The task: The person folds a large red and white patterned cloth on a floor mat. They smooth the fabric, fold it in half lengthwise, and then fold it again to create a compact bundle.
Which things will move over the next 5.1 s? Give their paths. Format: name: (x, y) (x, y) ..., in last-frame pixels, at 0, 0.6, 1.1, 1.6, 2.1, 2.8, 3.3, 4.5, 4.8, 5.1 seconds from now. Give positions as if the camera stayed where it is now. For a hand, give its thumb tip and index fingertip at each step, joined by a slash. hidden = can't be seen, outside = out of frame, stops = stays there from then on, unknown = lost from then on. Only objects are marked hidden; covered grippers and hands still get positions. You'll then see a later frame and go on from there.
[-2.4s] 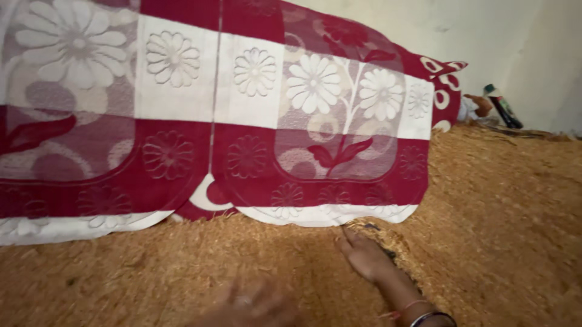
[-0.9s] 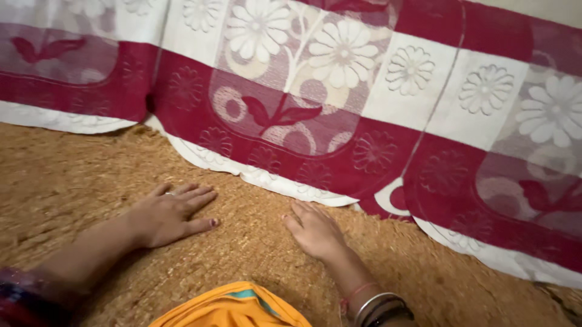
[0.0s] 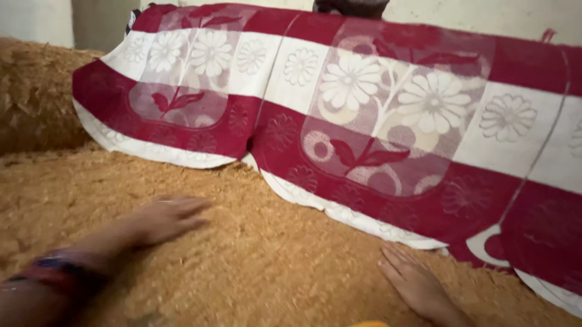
left hand: (204, 222)/(209, 201) (105, 196)/(108, 174) (103, 189)/(104, 171) (63, 147)/(90, 158) (57, 141)/(83, 156) (71, 154)/(92, 167) (232, 185)/(240, 185) (242, 218)/(243, 196) (245, 215)/(247, 193) (251, 213)/(258, 194)
right hand: (387, 269)/(388, 250) (197, 217)/(219, 231) (211, 181)/(235, 172) (87, 193)/(117, 185) (165, 180)/(193, 172) (236, 206)/(262, 200) (243, 199)/(260, 191) (323, 261)/(324, 238) (385, 273)/(401, 258) (383, 265)/(399, 252)

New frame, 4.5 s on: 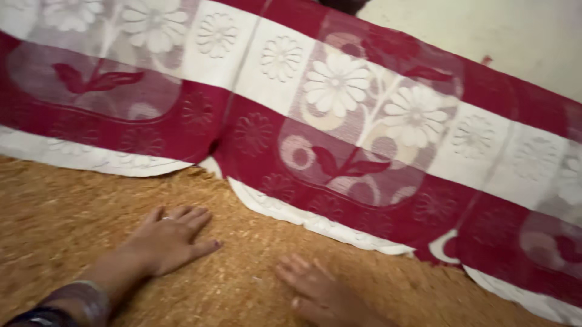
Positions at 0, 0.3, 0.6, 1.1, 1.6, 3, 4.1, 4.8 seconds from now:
left hand: (217, 243)/(208, 210) (219, 237)/(211, 206) (221, 232)/(223, 204) (230, 236)/(225, 206) (236, 240)/(237, 208) (284, 295)/(282, 255) outside/(320, 287) outside/(359, 292)
right hand: (309, 275)/(305, 247) (368, 275)/(375, 255) (369, 270)/(376, 251) (368, 270)/(376, 253) (368, 269)/(377, 252) (302, 298)/(308, 264) outside/(336, 299) outside/(373, 299)

